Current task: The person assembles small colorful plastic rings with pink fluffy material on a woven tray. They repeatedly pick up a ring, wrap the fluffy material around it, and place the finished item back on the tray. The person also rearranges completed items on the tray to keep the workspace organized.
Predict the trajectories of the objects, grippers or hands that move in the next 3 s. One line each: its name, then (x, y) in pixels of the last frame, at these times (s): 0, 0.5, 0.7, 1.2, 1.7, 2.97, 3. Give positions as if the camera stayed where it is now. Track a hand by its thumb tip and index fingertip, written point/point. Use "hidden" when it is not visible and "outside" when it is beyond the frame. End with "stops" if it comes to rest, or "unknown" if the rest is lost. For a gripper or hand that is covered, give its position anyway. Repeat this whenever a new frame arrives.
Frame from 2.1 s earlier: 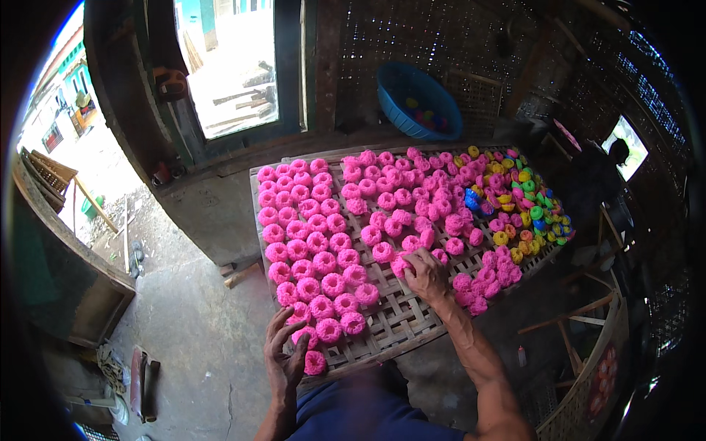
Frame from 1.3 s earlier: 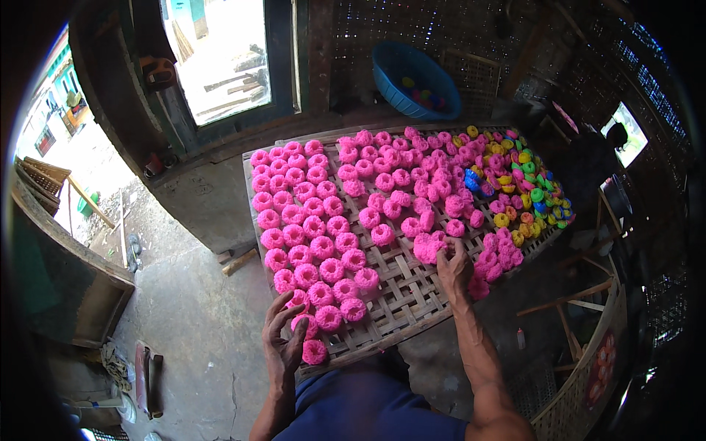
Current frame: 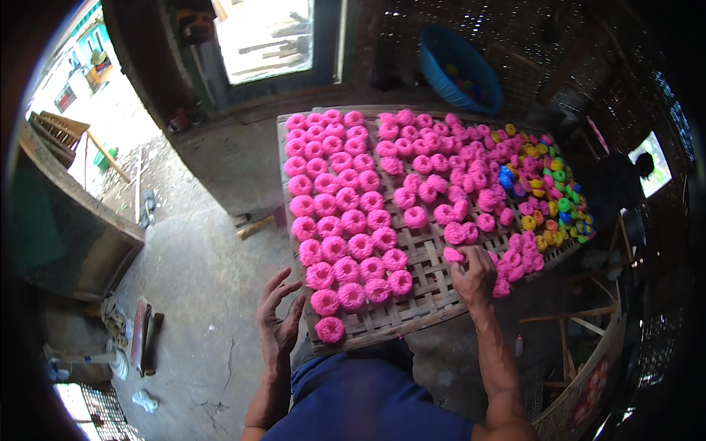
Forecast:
pink fluffy ring: (453, 256) (354, 324) stops
pink fluffy ring: (455, 233) (455, 233) (455, 233) (458, 229) (380, 319) stops
pink fluffy ring: (469, 232) (469, 232) (469, 232) (469, 232) (469, 232) (426, 285) (429, 289)
right hand: (455, 264)/(458, 250) (357, 324)/(362, 312) (379, 312)/(380, 300) (452, 234)/(461, 222) (386, 314)/(388, 308) (433, 287)/(440, 273) (434, 291)/(442, 278)

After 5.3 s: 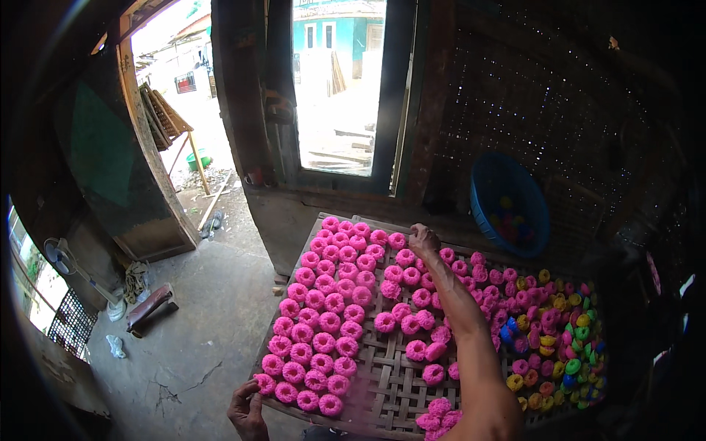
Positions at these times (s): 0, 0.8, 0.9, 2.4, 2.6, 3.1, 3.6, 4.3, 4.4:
pink fluffy ring: (405, 257) (391, 253) stops
pink fluffy ring: (393, 273) (393, 273) (393, 273) (399, 276) (379, 296) stops
pink fluffy ring: hidden hidden hidden (400, 308) (399, 308) (398, 308) (374, 316) stops
pink fluffy ring: hidden hidden hidden (409, 321) (409, 321) (409, 321) (398, 327) (382, 336) (382, 338)
left hand: (258, 394)/(254, 383) (388, 286)/(380, 267) (388, 286)/(380, 266) (391, 323)/(384, 310) (391, 327)/(383, 315) (377, 313)/(369, 309) (359, 312)/(359, 304) (370, 350)/(369, 339) (374, 352)/(369, 341)
right hand: (409, 238)/(410, 235) (394, 260)/(396, 251) (395, 263)/(397, 255) (399, 275)/(401, 263) (383, 293)/(388, 286) (398, 299)/(398, 290) (388, 325)/(387, 315) (384, 335)/(389, 324) (382, 337)/(389, 326)

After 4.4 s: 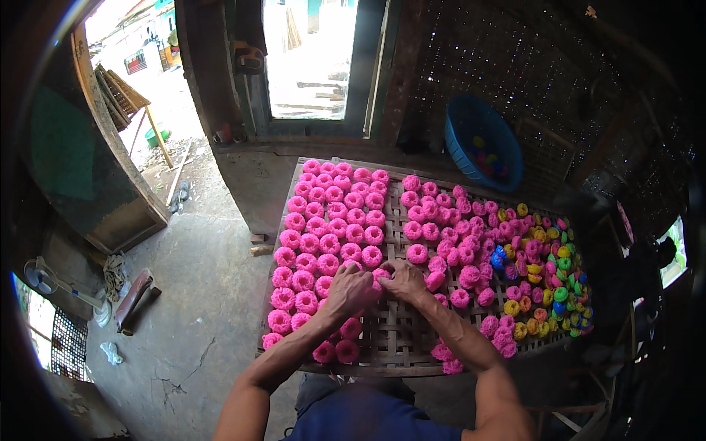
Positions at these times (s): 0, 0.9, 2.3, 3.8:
left hand: (375, 294)/(369, 283) (372, 288)/(371, 285) (359, 327)/(361, 316) (378, 333)/(380, 320)
right hand: (379, 278)/(384, 267) (412, 256)/(411, 248) (376, 327)/(384, 316) (429, 265)/(431, 256)

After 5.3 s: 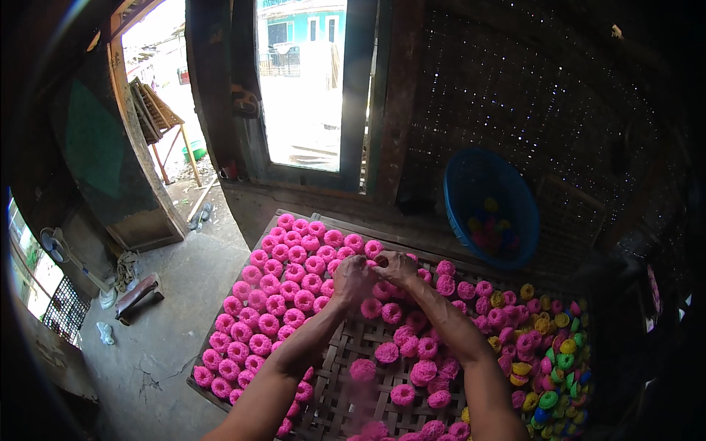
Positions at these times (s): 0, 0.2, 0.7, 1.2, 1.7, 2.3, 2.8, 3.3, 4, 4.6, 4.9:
pink fluffy ring: (373, 265) (367, 265) (370, 266) (361, 275) stops
pink fluffy ring: (371, 308) (371, 308) (375, 307) (365, 313) (362, 295) (356, 297) stops
pink fluffy ring: hidden hidden hidden hidden hidden hidden hidden hidden (385, 316) (342, 332) (338, 333)
left hand: (369, 267)/(363, 263) (368, 279)/(363, 267) (376, 307)/(369, 298) (364, 313)/(357, 304) (360, 296)/(353, 290) (344, 301)/(340, 292) (340, 320)/(342, 305) (344, 321)/(349, 306) (318, 324)/(316, 310) (335, 344)/(341, 326) (321, 337)/(327, 323)
right hand: (374, 267)/(376, 259) (367, 259)/(370, 252) (386, 280)/(385, 273) (360, 270)/(364, 263) (381, 272)/(381, 264) (395, 287)/(391, 281) (349, 308)/(350, 299) (357, 290)/(362, 283) (385, 316)/(383, 304) (360, 355)/(363, 342) (365, 360)/(368, 343)

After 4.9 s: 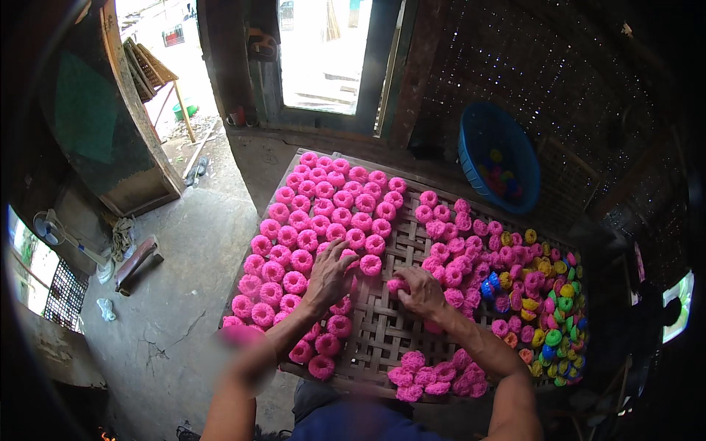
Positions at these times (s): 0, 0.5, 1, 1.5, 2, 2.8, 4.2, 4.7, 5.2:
pink fluffy ring: (397, 287) (370, 289) (368, 288) (368, 288) (368, 288) (368, 288) (368, 288) (368, 288) hidden
pink fluffy ring: hidden (420, 280) (394, 296) (366, 311) (363, 311) (363, 311) (363, 311) (363, 311) hidden
pink fluffy ring: hidden hidden hidden hidden (374, 331) (359, 331) (359, 331) (359, 331) hidden
pink fluffy ring: hidden (414, 360) (414, 360) (414, 360) (411, 361) (406, 364) (350, 370) (347, 374) (346, 375)
left hand: (352, 272)/(359, 256) (362, 299)/(372, 282) (352, 286)/(359, 276) (356, 311)/(368, 303) (351, 307)/(362, 299) (352, 327)/(360, 319) (334, 344)/(341, 332) (337, 343)/(343, 331) (377, 318)/(370, 312)
right hand: (395, 292)/(396, 275) (381, 284)/(386, 276) (394, 294)/(401, 282) (422, 314)/(413, 299) (382, 326)/(392, 315) (410, 360)/(419, 351) (362, 369)/(367, 361) (363, 371)/(362, 362) (435, 232)/(440, 225)

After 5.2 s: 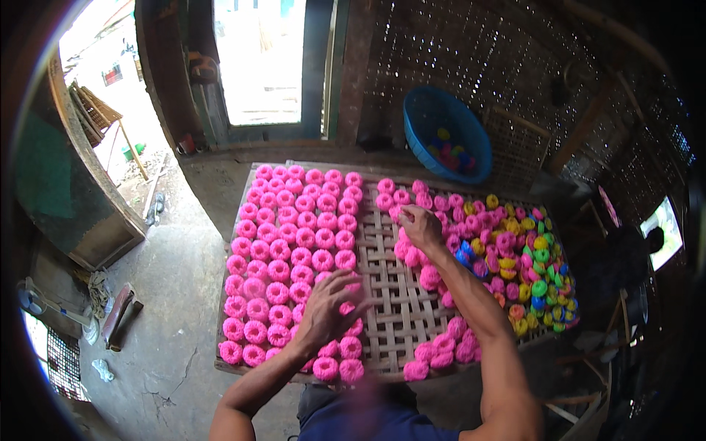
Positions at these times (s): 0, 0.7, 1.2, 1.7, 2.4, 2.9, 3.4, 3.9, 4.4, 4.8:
pink fluffy ring: (386, 186) (367, 183) stops
pink fluffy ring: (385, 202) (385, 202) (383, 203) (368, 196) stops
pink fluffy ring: (402, 196) hidden hidden hidden (385, 186) stops
pink fluffy ring: hidden hidden hidden hidden (397, 215) (397, 215) (391, 200) (385, 198) stops
pink fluffy ring: hidden hidden hidden hidden hidden hidden (410, 218) (409, 218) (371, 214) (368, 212)
left hand: (365, 308)/(357, 304) (382, 277)/(377, 266) (381, 267)/(375, 255) (373, 267)/(368, 256) (386, 264)/(380, 253) (378, 268)/(372, 257) (372, 273)/(365, 261) (368, 273)/(361, 261) (370, 274)/(364, 262) (366, 275)/(359, 265)
right hand: (399, 216)/(403, 209) (365, 180)/(366, 174) (381, 201)/(381, 196) (367, 193)/(369, 188) (386, 183)/(389, 178) (392, 208)/(393, 200) (391, 201)/(392, 194) (403, 205)/(403, 200) (374, 209)/(378, 202) (386, 205)/(390, 202)

